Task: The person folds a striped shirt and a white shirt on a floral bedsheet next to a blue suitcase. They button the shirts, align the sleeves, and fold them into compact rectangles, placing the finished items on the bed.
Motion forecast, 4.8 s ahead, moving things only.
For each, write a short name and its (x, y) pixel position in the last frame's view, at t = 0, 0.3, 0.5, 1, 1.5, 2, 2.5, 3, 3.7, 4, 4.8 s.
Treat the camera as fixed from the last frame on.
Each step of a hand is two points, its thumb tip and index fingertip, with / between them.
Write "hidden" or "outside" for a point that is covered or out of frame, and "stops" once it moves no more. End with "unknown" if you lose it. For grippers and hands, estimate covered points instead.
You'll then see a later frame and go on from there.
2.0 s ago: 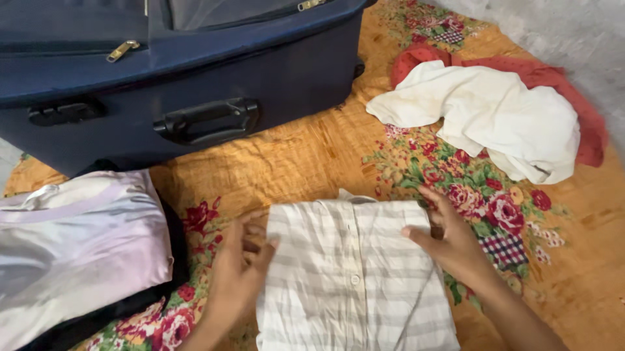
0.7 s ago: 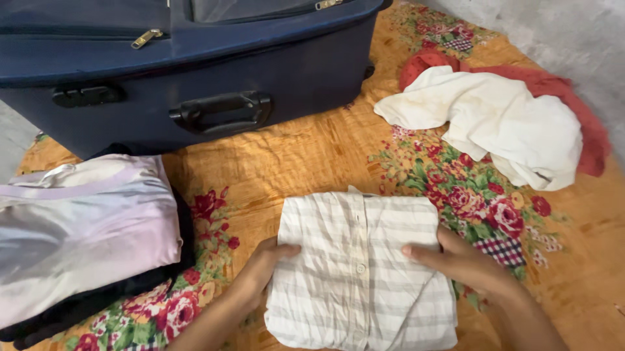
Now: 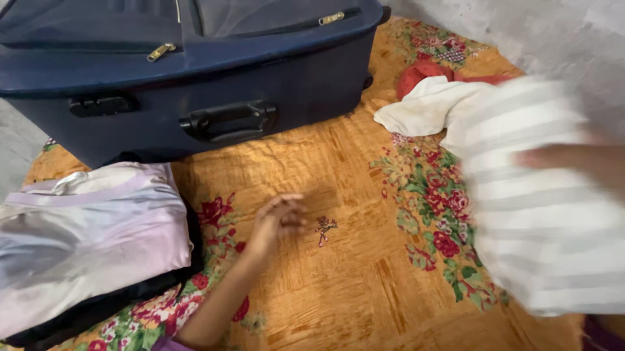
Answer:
white and grey striped button-up shirt: (547, 200) (353, 249) (359, 248) (353, 235) (354, 251) (356, 249) (357, 245) (358, 247) (350, 240) stops
left hand: (290, 202)/(301, 199) (263, 194)/(281, 194) (269, 195)/(262, 184) (271, 188)/(271, 185) (283, 200)/(286, 204) (279, 201)/(287, 196) (290, 195)/(287, 184) (278, 206)/(283, 192) (340, 190)/(340, 188) (341, 190)/(345, 188) (343, 188)/(344, 179)
right hand: (417, 177)/(396, 162) (361, 186)/(344, 172) (417, 166)/(404, 162) (416, 167)/(418, 163) (393, 201)/(385, 195) (385, 202)/(362, 177) (386, 175)/(386, 148) (388, 209)/(387, 174) (347, 192)/(356, 194) (351, 196)/(355, 190) (351, 188)/(353, 182)

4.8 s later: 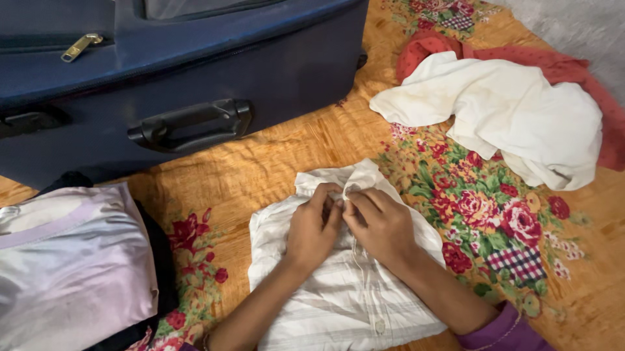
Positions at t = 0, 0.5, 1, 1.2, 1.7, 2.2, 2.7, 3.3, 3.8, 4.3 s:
left hand: (338, 202)/(338, 189) (344, 212)/(341, 198) (343, 209)/(340, 206) (343, 210)/(339, 208) (340, 216)/(341, 212) (342, 205)/(337, 204) (337, 204)/(333, 194) (342, 208)/(330, 191) (352, 240)/(352, 235) (353, 236)/(350, 234)
right hand: (348, 203)/(349, 196) (353, 201)/(355, 192) (351, 201)/(354, 191) (351, 204)/(354, 193) (354, 199)/(360, 195) (359, 192)/(359, 194) (348, 218)/(349, 190) (361, 211)/(349, 178) (363, 212)/(350, 181) (355, 235)/(341, 187)

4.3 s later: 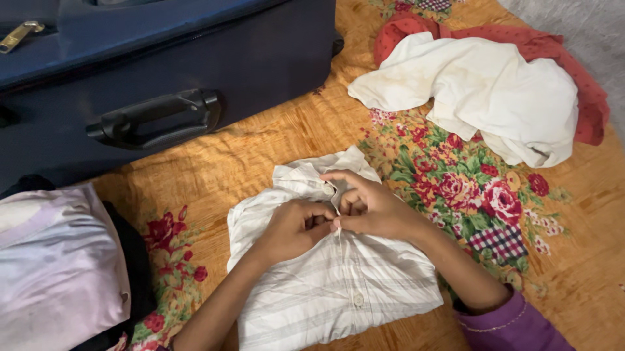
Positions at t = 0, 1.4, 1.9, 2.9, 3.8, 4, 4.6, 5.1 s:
left hand: (335, 227)/(332, 225) (344, 226)/(327, 228) (344, 225)/(331, 221) (340, 230)/(337, 226) (341, 238)/(335, 230) (337, 236)/(332, 234) (332, 202)/(321, 205) (335, 188)/(325, 186)
right hand: (335, 226)/(321, 178) (342, 211)/(334, 199) (340, 213)/(331, 199) (336, 222)/(324, 202) (341, 226)/(323, 199) (341, 227)/(322, 201) (365, 201)/(361, 193) (353, 188)/(358, 189)

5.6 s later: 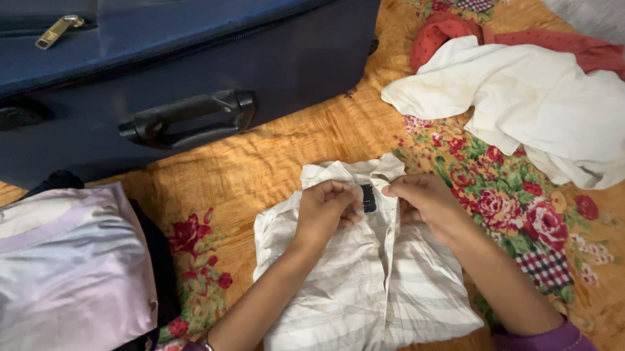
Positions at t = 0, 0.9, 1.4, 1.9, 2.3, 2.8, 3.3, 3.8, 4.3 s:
left hand: (353, 188)/(355, 192) (356, 195)/(357, 196) (355, 192)/(356, 196) (352, 194)/(355, 199) (355, 196)/(354, 203) (356, 197)/(357, 206) (355, 197)/(359, 202) (353, 198)/(359, 203) (355, 199)/(360, 208)
right hand: (387, 189)/(386, 197) (398, 199)/(392, 187) (385, 188)/(392, 196) (401, 192)/(387, 162) (382, 207)/(375, 194) (375, 208)/(368, 190) (368, 213)/(361, 192) (366, 211)/(360, 186) (372, 214)/(365, 193)

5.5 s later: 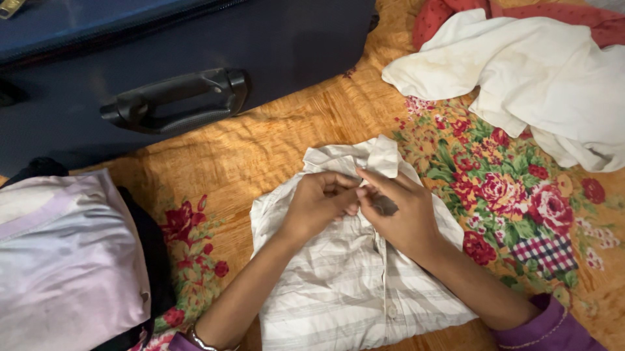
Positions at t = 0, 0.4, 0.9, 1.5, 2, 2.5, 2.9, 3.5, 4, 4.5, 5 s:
left hand: (360, 191)/(360, 191) (350, 187)/(358, 190) (351, 186)/(357, 190) (354, 187)/(359, 192) (351, 179)/(358, 174) (349, 178)/(353, 167) (361, 225)/(353, 219) (373, 243)/(370, 231) (369, 238)/(368, 231) (369, 237)/(361, 231) (367, 226)/(368, 224)
right hand: (361, 194)/(360, 167) (359, 197)/(357, 171) (359, 197)/(357, 174) (367, 193)/(373, 194) (356, 210)/(359, 184) (367, 195)/(359, 181) (369, 206)/(360, 198) (380, 230)/(351, 198) (377, 225)/(355, 194) (384, 221)/(363, 197) (379, 223)/(359, 188)

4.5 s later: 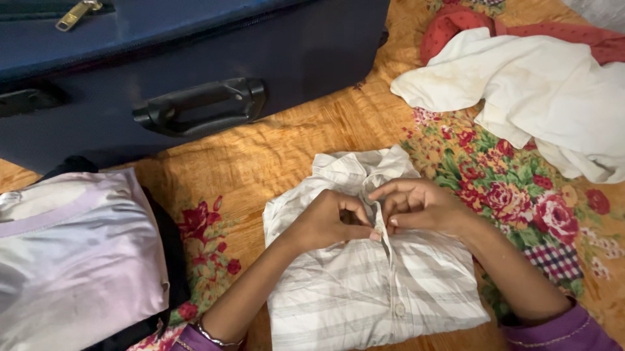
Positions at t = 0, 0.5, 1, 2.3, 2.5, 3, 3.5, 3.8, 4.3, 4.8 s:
left hand: (375, 239)/(367, 234) (372, 228)/(373, 227) (373, 225)/(364, 231) (364, 214)/(364, 214) (364, 212)/(366, 212) (366, 199)/(361, 217) (370, 205)/(364, 218) (367, 203)/(363, 216) (363, 202)/(365, 212) (366, 209)/(367, 216)
right hand: (388, 225)/(368, 202) (384, 226)/(365, 193) (376, 232)/(365, 203) (371, 225)/(368, 207) (373, 222)/(370, 205) (371, 222)/(375, 205) (374, 217)/(378, 207) (372, 215)/(376, 204) (369, 215)/(377, 208) (367, 219)/(373, 209)

